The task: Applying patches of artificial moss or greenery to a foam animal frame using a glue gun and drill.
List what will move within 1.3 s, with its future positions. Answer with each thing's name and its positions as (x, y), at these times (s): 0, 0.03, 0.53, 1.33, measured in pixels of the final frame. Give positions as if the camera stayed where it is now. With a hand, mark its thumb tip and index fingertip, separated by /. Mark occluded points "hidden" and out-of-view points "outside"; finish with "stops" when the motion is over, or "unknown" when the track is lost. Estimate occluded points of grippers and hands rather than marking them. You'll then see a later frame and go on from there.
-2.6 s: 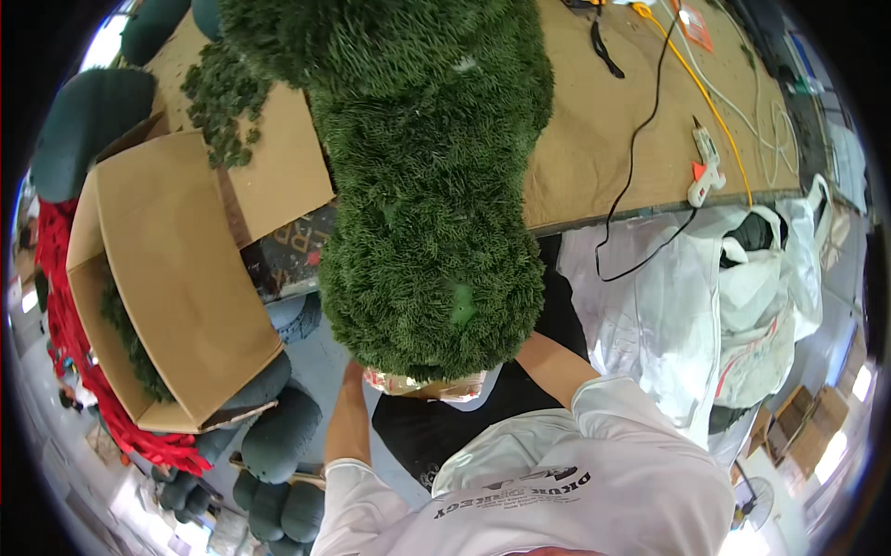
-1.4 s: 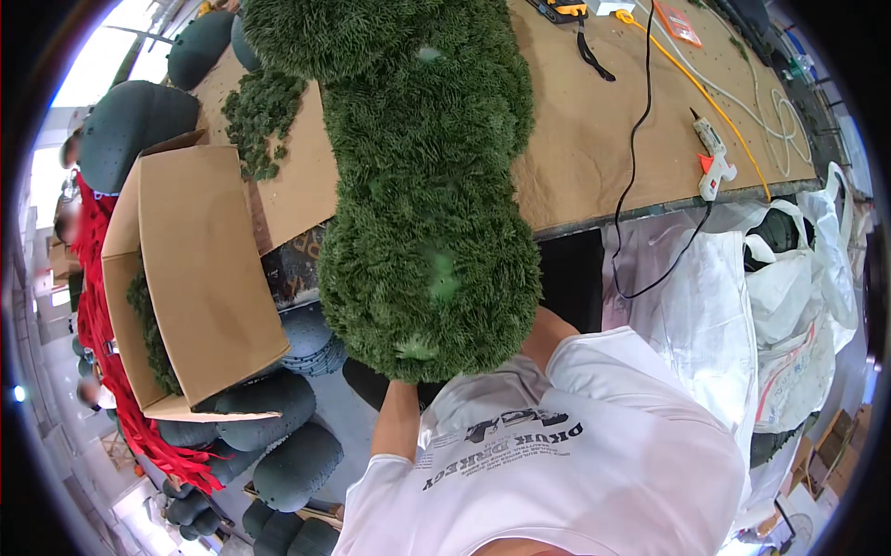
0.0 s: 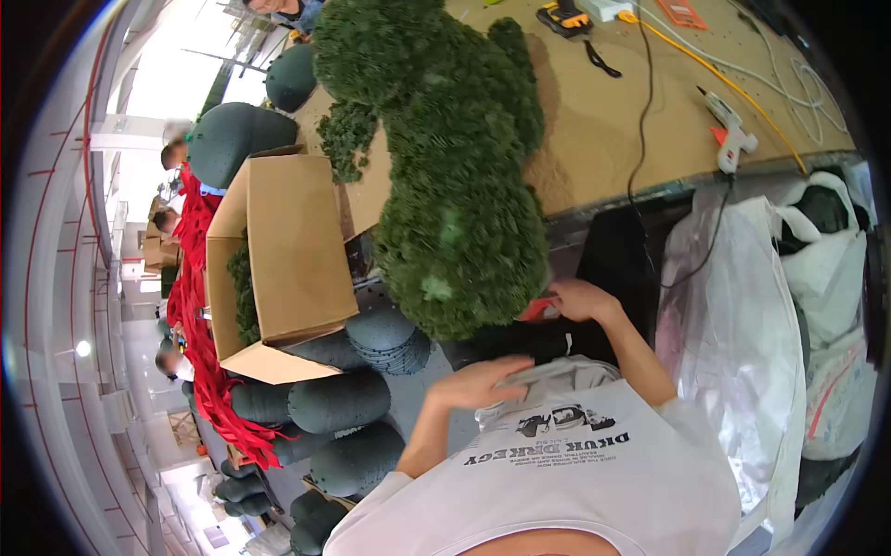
red plastic stool: (537, 309) (539, 309) (549, 284) (549, 284)
left hand: (518, 388)/(527, 359) (506, 407)/(522, 375) (384, 87)/(293, 37) (370, 97)/(313, 34)
right hand: (551, 301)/(556, 298) (556, 307)/(560, 304) (497, 45)/(500, 34) (439, 78)/(475, 26)

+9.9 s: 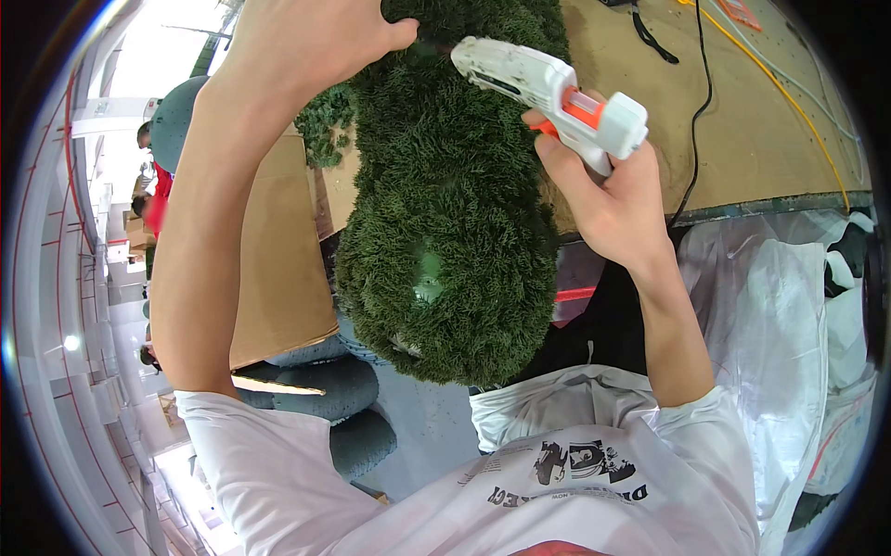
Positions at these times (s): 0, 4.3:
white hot glue gun: (557, 97) (544, 72)
left hand: (375, 8)/outside outside

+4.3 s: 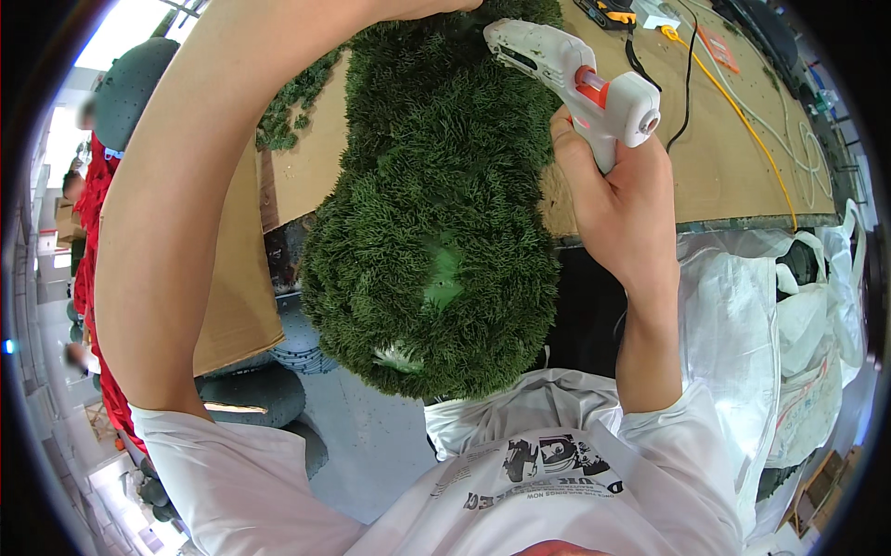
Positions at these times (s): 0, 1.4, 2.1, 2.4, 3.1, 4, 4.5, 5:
moss-covered animal figure: (443, 181) (470, 229) (448, 104) (462, 94) (497, 160) (440, 160) (461, 157) hidden
white hot glue gun: (582, 81) (755, 184) stops
right hand: (561, 132)/(564, 115) (71, 313)/(77, 288) (169, 312)/(162, 287) (150, 332)/(171, 297) (166, 327)/(168, 324) (128, 414)/(130, 403) (123, 438)/(123, 423) (113, 464)/(111, 445)

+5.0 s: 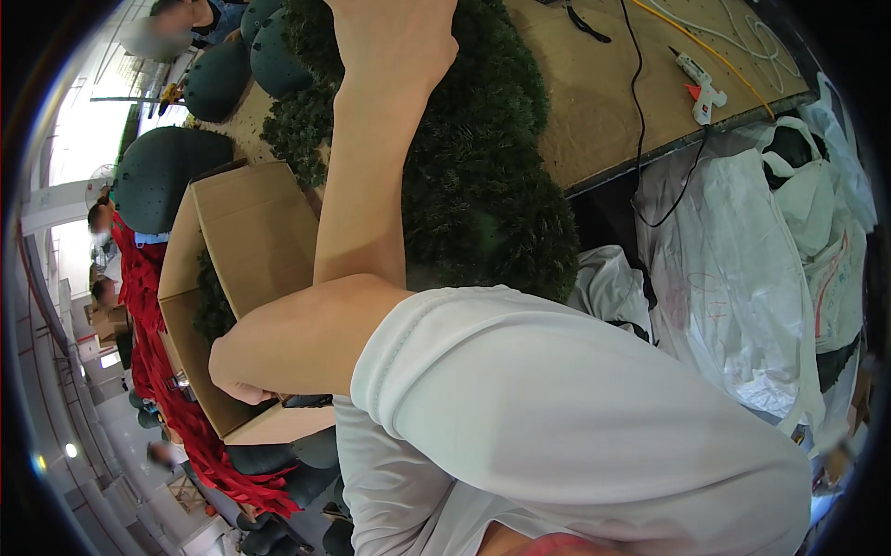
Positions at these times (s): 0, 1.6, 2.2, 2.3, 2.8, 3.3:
moss-covered animal figure: hidden (484, 133) (482, 147) (482, 149) (486, 143) (470, 156)
small green moss sprig: hidden (569, 100) (576, 82) stops
small green moss sprig: hidden hidden hidden hidden (612, 87) (539, 80)
right hand: (227, 491)/(221, 475) (571, 111)/(574, 100) (601, 70)/(607, 67) (605, 74)/(605, 74) (623, 91)/(606, 77) (544, 66)/(535, 56)

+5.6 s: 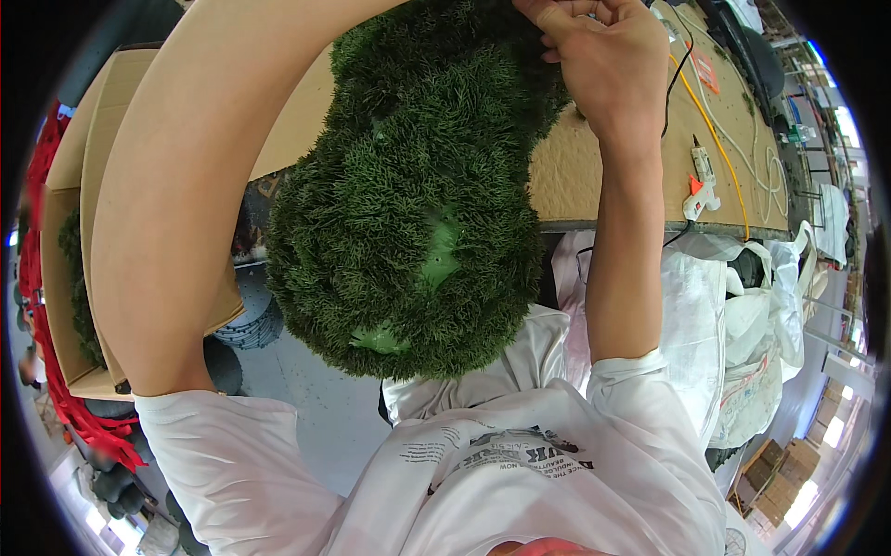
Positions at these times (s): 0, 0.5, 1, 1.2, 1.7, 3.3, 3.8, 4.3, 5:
moss-covered animal figure: hidden hidden (446, 144) (460, 138) (457, 129) (444, 138) (436, 144) stops
right hand: outside/(558, 1) outside outside/(552, 6) outside/(543, 9) outside/(538, 7) outside/(559, 16) outside/(542, 18) (505, 11)/outside (500, 14)/outside

